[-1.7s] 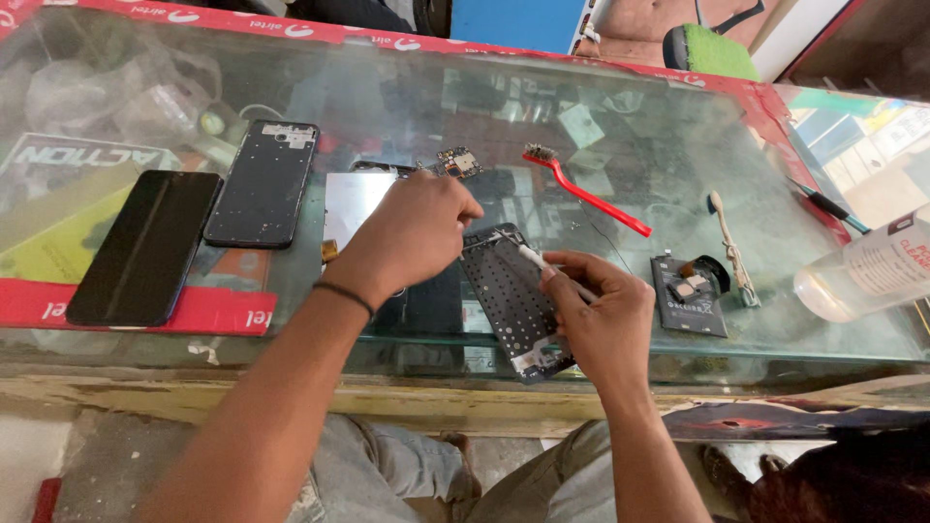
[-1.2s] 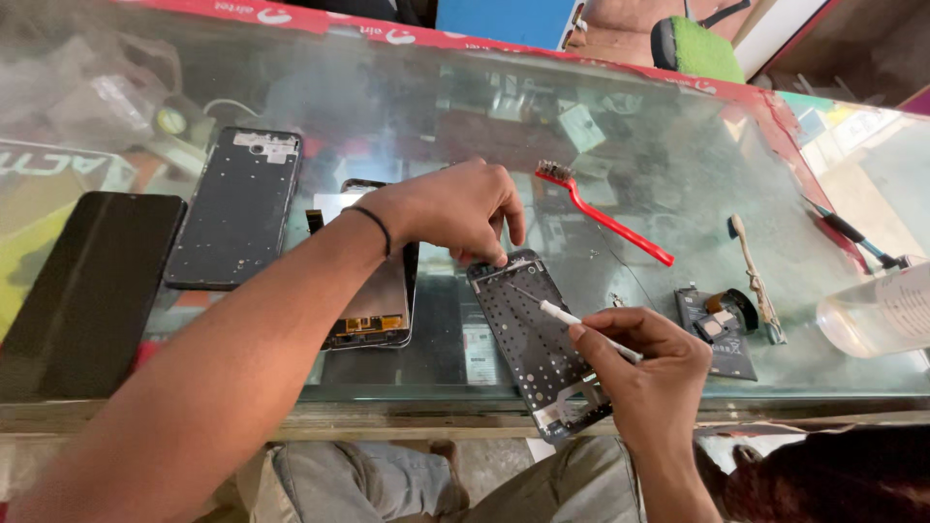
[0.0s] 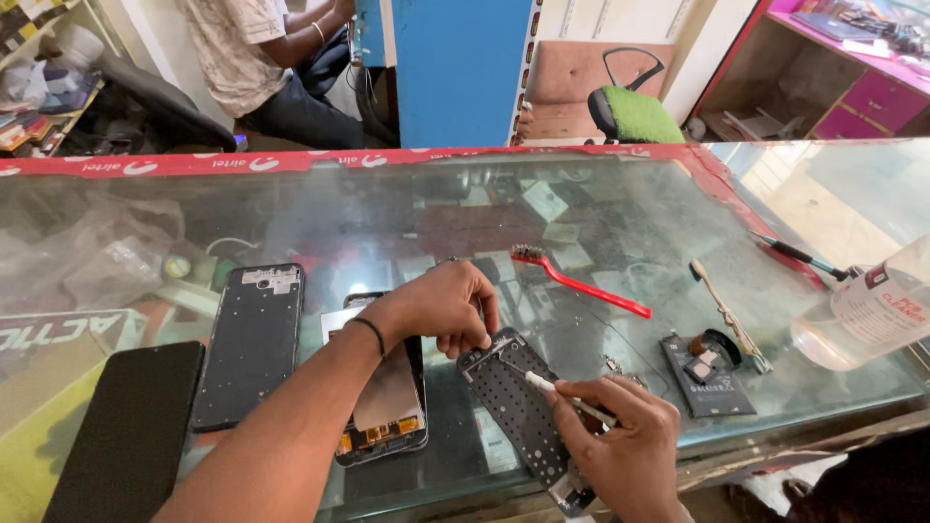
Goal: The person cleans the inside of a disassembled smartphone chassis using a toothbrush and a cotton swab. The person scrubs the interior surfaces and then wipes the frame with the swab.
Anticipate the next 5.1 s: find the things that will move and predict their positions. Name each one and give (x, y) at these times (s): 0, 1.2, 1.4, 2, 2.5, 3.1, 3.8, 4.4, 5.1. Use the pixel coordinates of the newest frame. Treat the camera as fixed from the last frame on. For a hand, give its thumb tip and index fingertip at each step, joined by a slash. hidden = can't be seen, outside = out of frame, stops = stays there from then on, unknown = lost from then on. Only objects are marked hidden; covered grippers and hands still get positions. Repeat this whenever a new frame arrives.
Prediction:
black perforated phone chassis: (532, 417) (522, 407) (516, 413) stops
left hand: (484, 344)/(485, 337) (476, 326)/(477, 325) (474, 328)/(477, 328) (473, 340)/(475, 337) stops
right hand: (558, 399)/(565, 387) (559, 381)/(562, 371) (554, 387)/(557, 373) (554, 387)/(561, 378) (539, 394)/(546, 385) (536, 394)/(544, 385) (532, 396)/(542, 389) (541, 395)/(548, 385) (552, 387)/(557, 380)

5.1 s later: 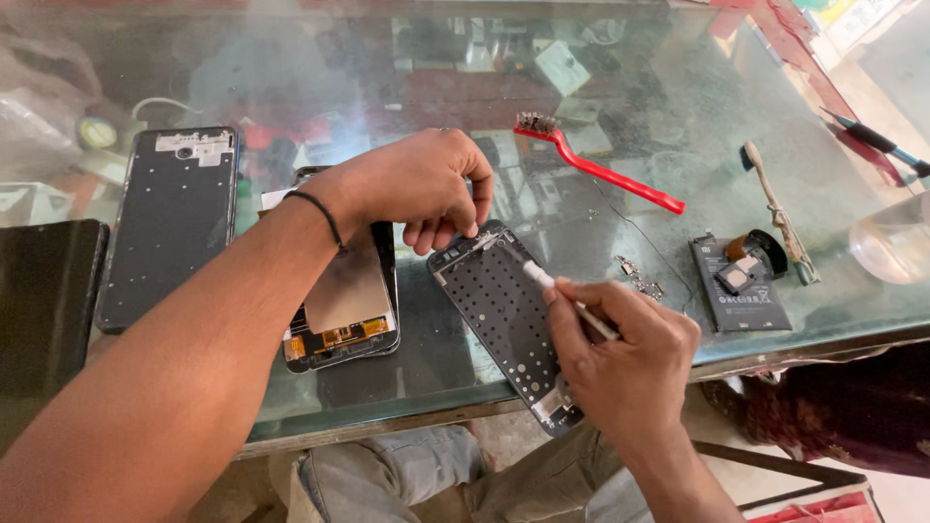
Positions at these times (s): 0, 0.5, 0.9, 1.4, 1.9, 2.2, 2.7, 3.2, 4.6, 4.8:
black perforated phone chassis: (510, 325) (505, 325) (504, 324) (511, 322) (532, 290) stops
thin white-handled cleaning tool: (559, 291) (551, 292) (554, 288) (537, 300) (539, 301) (539, 299) (535, 292) (527, 308) stops
left hand: (461, 228)/(461, 229) (462, 227)/(461, 228) (464, 229)/(464, 229) (465, 227)/(465, 226) (459, 227)/(475, 212) stops
right hand: (558, 290)/(566, 282) (547, 292)/(558, 286) (556, 285)/(565, 280) (534, 302)/(544, 288) (543, 310)/(546, 292) (543, 302)/(548, 288) (539, 292)/(548, 285) (528, 308)/(537, 300) (527, 309)/(533, 304) (527, 311)/(533, 307)

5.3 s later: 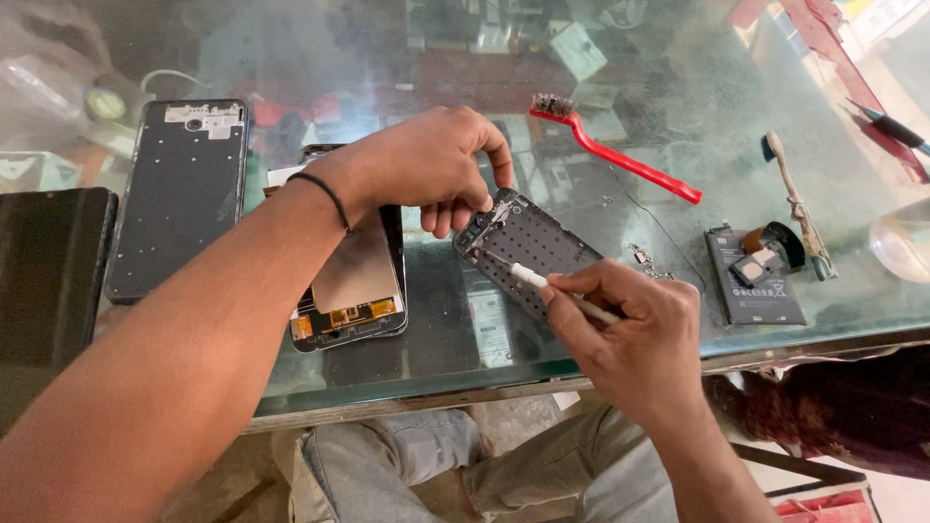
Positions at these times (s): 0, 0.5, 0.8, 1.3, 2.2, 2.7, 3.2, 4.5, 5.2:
black perforated phone chassis: (548, 273) (547, 274) (547, 272) (548, 272) (547, 272) (548, 275) (551, 274) (548, 284) (533, 296)
right hand: (554, 290)/(561, 282) (551, 292)/(559, 286) (549, 294)/(557, 284) (566, 289)/(569, 277) (550, 292)/(559, 286) (544, 296)/(546, 283) (569, 279)/(570, 272) (567, 283)/(571, 269) (556, 303)/(554, 285)

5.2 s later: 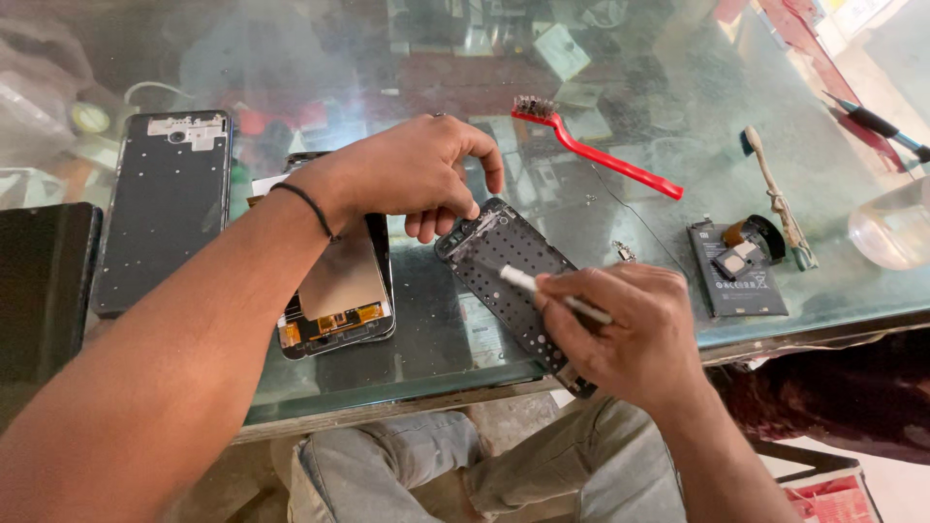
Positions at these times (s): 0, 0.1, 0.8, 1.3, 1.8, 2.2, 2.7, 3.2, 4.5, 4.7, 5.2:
thin white-handled cleaning tool: (539, 288) (555, 269) (547, 266) (543, 269) (545, 268) (536, 291) (546, 288) (549, 278) (539, 301) (538, 296) (548, 274)
right hand: (546, 300)/(544, 283) (560, 275)/(563, 261) (553, 275)/(552, 256) (551, 277)/(553, 260) (548, 278)/(549, 260) (541, 298)/(539, 283) (555, 293)/(556, 281) (565, 279)/(562, 266) (540, 311)/(538, 295) (549, 300)/(545, 293) (550, 282)/(551, 267)

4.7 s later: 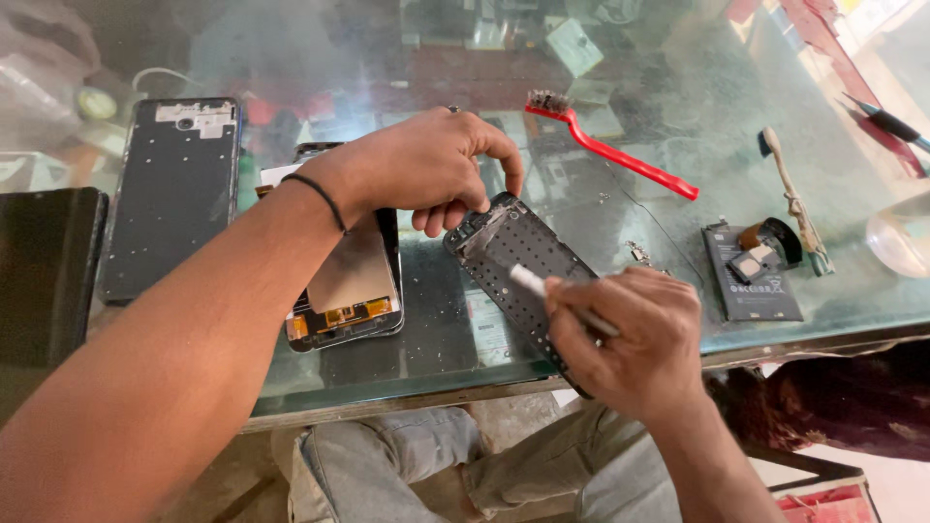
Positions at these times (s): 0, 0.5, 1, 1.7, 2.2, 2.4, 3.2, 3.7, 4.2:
thin white-handled cleaning tool: (549, 292) (560, 270) (538, 291) (554, 274) (557, 270) (536, 286) (561, 264) (571, 255) (559, 269)
right hand: (560, 296)/(556, 289) (562, 278)/(564, 263) (545, 305)/(543, 285) (553, 290)/(546, 266) (565, 274)/(564, 252) (543, 301)/(538, 274) (565, 274)/(566, 253) (581, 261)/(580, 243) (558, 273)/(559, 252)

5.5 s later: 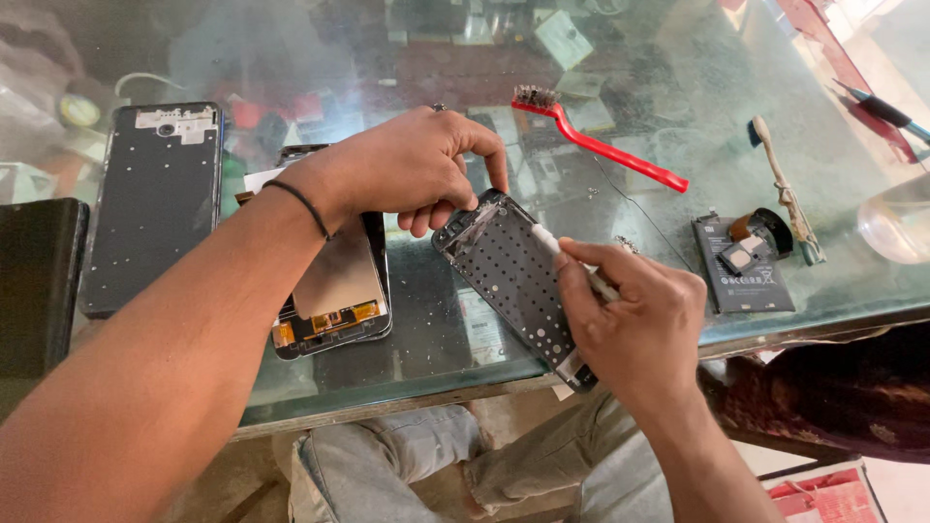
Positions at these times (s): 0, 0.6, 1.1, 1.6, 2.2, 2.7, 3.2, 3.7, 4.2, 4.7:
thin white-handled cleaning tool: (562, 254) (562, 254) (564, 255) (549, 268) (571, 255) (566, 254) (562, 256) (565, 263) (564, 256) (568, 255)
right hand: (571, 256)/(572, 237) (569, 258)/(573, 239) (566, 259)/(568, 239) (550, 272)/(552, 254) (580, 257)/(581, 241) (578, 256)/(579, 240) (571, 259)/(572, 243) (569, 268)/(569, 251) (568, 264)/(568, 244) (578, 255)/(580, 240)

